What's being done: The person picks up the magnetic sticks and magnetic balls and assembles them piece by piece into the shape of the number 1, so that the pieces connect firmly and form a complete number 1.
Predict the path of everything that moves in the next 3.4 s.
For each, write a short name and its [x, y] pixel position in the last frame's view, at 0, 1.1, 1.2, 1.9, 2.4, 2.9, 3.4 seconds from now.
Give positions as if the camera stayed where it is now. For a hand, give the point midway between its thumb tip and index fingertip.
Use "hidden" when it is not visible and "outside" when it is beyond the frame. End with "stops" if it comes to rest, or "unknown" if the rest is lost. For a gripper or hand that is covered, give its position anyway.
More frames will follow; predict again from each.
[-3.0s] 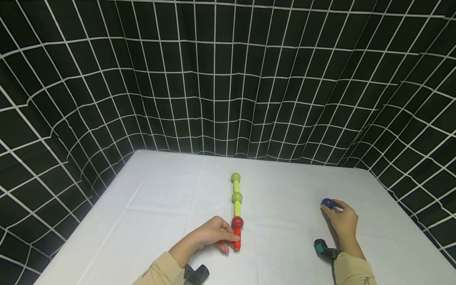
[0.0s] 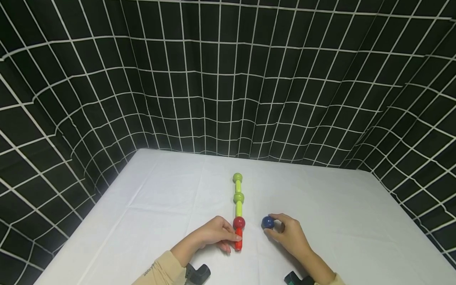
blue magnetic ball: [268, 223] [249, 242] [248, 244] [242, 253] [239, 257] [239, 257] hidden
right hand: [271, 224] [252, 244] [251, 246] [244, 256] [242, 259] [241, 259] unknown

